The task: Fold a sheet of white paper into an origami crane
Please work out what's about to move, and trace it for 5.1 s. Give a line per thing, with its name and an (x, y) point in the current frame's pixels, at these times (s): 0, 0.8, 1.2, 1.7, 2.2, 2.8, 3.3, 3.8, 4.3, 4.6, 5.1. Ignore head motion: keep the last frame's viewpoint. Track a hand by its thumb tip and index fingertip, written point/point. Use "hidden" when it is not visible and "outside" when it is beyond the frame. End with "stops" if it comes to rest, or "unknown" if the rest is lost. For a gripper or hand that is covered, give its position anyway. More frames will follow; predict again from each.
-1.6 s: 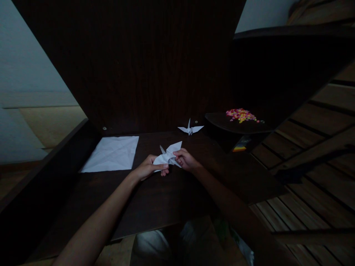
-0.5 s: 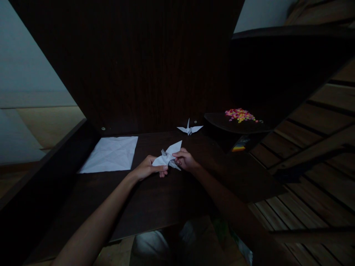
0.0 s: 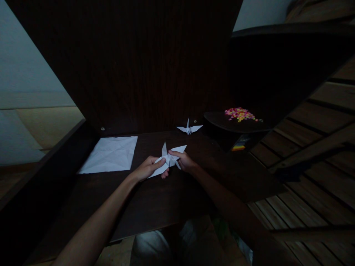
white origami crane: (168, 159) (169, 158) (169, 157) (169, 157) (170, 155) (169, 153) (169, 152) (167, 151) (162, 148) (162, 150) (170, 137)
left hand: (166, 160)/(168, 171) (167, 163)/(165, 176) (168, 163)/(168, 172) (168, 163)/(166, 171) (168, 162)/(167, 164) (166, 159)/(165, 159) (164, 157)/(165, 155) (164, 157)/(164, 158) (159, 154)/(160, 154) (161, 156)/(160, 153) (146, 146)/(148, 148)
right hand: (169, 152)/(170, 156) (170, 149)/(174, 155) (171, 149)/(174, 153) (173, 145)/(178, 152) (173, 145)/(178, 151) (172, 146)/(173, 150) (174, 145)/(175, 150) (174, 143)/(175, 150) (167, 152)/(169, 149) (168, 152)/(170, 156) (174, 138)/(173, 141)

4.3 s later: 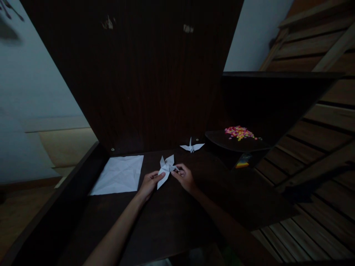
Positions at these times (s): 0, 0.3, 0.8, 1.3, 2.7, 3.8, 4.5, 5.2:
white origami crane: (167, 168) (167, 170) (174, 156) (174, 153) (163, 168) (168, 170) stops
left hand: (165, 174)/(165, 174) (166, 176)/(165, 173) (152, 166)/(154, 167) (155, 168)/(157, 168) (162, 171)/(163, 173) (166, 177)/(166, 178) (167, 179)/(165, 180) (156, 169)/(157, 171)
right hand: (172, 172)/(174, 169) (173, 172)/(175, 175) (178, 157)/(177, 160) (172, 156)/(175, 154) (167, 169)/(166, 170) (169, 163)/(169, 161) (171, 160)/(171, 168) (177, 162)/(174, 162)

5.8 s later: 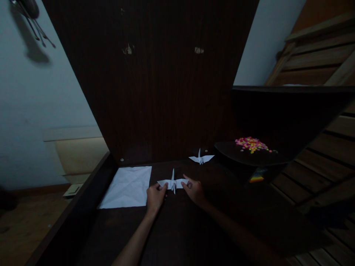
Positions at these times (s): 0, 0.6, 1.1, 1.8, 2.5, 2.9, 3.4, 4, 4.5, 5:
white origami crane: (174, 184) (175, 183) (174, 183) (173, 184) (169, 192) (174, 195) stops
left hand: (167, 183)/(166, 191) (166, 182)/(162, 181) (161, 181)/(155, 176) (157, 180)/(156, 178) (166, 180)/(164, 173) (170, 186)/(170, 185) (172, 188)/(171, 190) (173, 188)/(173, 190) (172, 188)/(172, 188) (170, 185)/(171, 187)
right hand: (182, 182)/(182, 175) (184, 181)/(186, 172) (189, 182)/(187, 177) (172, 190)/(172, 183) (176, 192)/(173, 193) (182, 192)/(179, 191) stops

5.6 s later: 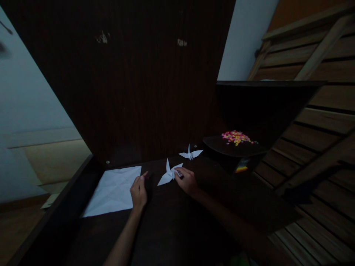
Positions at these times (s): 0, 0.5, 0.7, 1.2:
white origami crane: (170, 175) (169, 161) stops
right hand: (176, 172)/(173, 171) (171, 161)/(169, 161) (170, 160)/(168, 158) (169, 162)/(172, 157)

